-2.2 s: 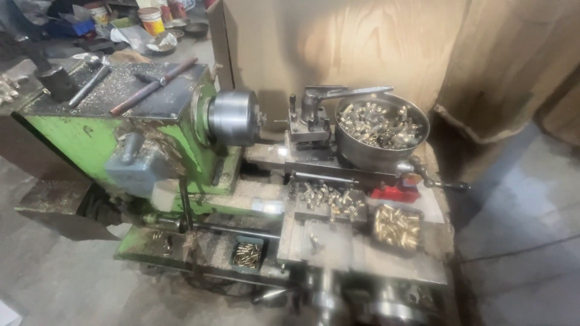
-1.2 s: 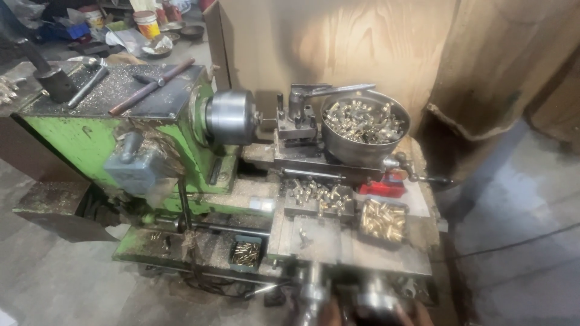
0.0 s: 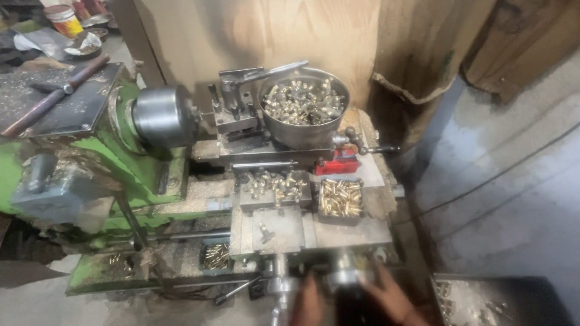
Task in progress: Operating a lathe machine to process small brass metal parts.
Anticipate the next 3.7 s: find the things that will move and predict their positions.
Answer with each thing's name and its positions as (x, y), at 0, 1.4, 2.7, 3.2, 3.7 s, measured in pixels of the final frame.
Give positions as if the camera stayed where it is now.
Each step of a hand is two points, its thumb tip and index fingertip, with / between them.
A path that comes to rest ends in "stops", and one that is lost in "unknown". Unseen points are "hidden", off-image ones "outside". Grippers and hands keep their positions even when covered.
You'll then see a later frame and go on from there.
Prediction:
steel carriage handwheel: (347, 276) (344, 281) (330, 279) (335, 284) (340, 286)
left hand: (319, 319)/(313, 308) (316, 296)/(316, 273) (311, 314)/(292, 283) (315, 299)/(301, 279) (314, 296)/(310, 281)
right hand: (363, 281)/(374, 259) (355, 287)/(371, 264) (353, 272)/(370, 257) (357, 283)/(366, 266) (349, 290)/(363, 264)

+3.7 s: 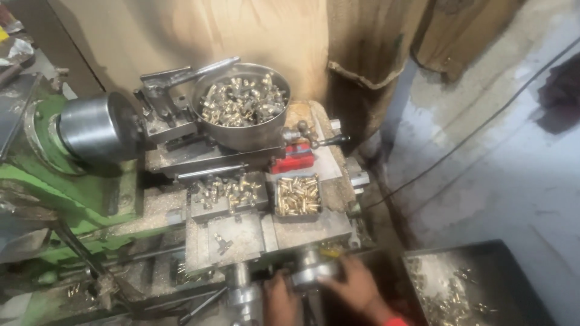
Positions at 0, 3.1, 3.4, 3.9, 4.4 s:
steel carriage handwheel: (314, 273) hidden hidden (319, 272) (326, 271)
small brass tee fitting: (222, 244) (222, 244) (222, 244) (222, 244) (245, 236)

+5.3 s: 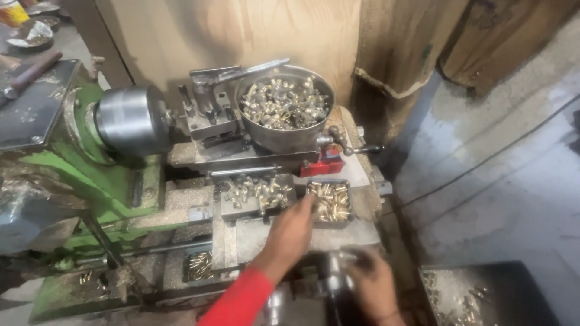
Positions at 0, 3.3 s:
left hand: (307, 216)/(313, 203) outside/(235, 312)
right hand: (343, 265)/(344, 249) (394, 300)/(407, 293)

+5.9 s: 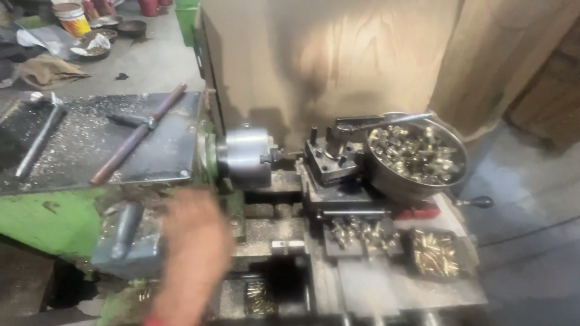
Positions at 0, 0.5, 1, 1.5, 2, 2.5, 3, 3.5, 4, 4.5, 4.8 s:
T-handle chuck key: (147, 128) (147, 128) (147, 128) (147, 128) (147, 128) (131, 135) (209, 117) (230, 117) (225, 112) (221, 105) (221, 104)
round steel lathe chuck: (247, 158) (227, 152) (236, 151) (236, 149) (240, 148) (231, 144) (237, 150) stops
small brass tee fitting: hidden hidden hidden hidden hidden hidden hidden hidden hidden (391, 141) (423, 131)
left hand: (217, 223)/(199, 198) (249, 116)/(221, 117) (255, 110)/(234, 120) (261, 185)/(227, 154) (219, 168)/(238, 142) (268, 187)/(251, 155) (230, 145)/(221, 126) (235, 132)/(187, 133) (244, 122)/(219, 123) (226, 110)/(219, 121) (225, 107)/(215, 101)

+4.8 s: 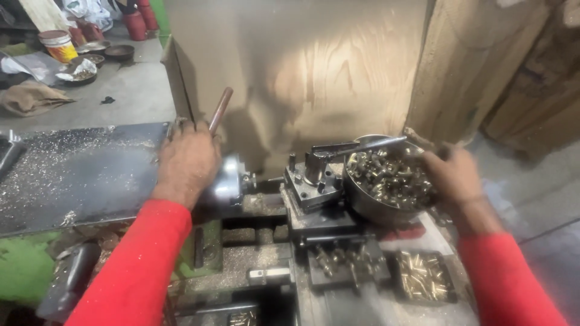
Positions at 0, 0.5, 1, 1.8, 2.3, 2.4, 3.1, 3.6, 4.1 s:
T-handle chuck key: (208, 136) (196, 150) (196, 150) (210, 136) (212, 134) (213, 135) (215, 144) (210, 143) (217, 155)
small brass tee fitting: (250, 182) (240, 177) (332, 299) hidden hidden hidden hidden (341, 311) hidden
small brass tee fitting: (417, 154) (410, 275) (378, 305) (257, 204) (254, 182) (254, 182) (254, 180) (250, 178) hidden
left hand: (213, 138)/(203, 132) (250, 186)/(248, 180) (327, 322)/(330, 314) (216, 145)/(204, 128) (217, 147)/(203, 131) (218, 147)/(203, 130) (215, 172)/(195, 143) (198, 162)/(196, 150) (203, 163)/(203, 154)
right hand: (423, 155)/(423, 155) (417, 284)/(410, 265) (381, 312)/(378, 293) (264, 206)/(265, 198) (261, 182)/(260, 180) (261, 182)/(259, 180) (271, 179)/(261, 184) (242, 159)/(248, 124) (228, 194)/(266, 178)

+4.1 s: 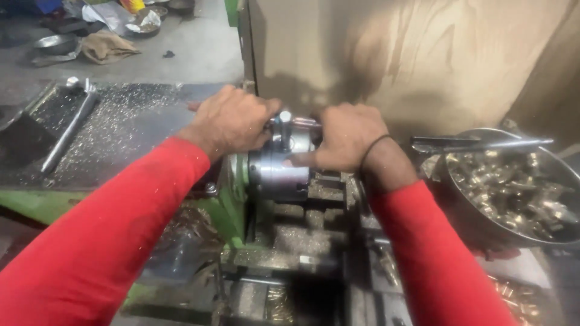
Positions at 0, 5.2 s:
T-handle chuck key: (285, 120) (148, 99)
left hand: (265, 127)/(266, 116) outside
right hand: (293, 165)/(336, 152) outside

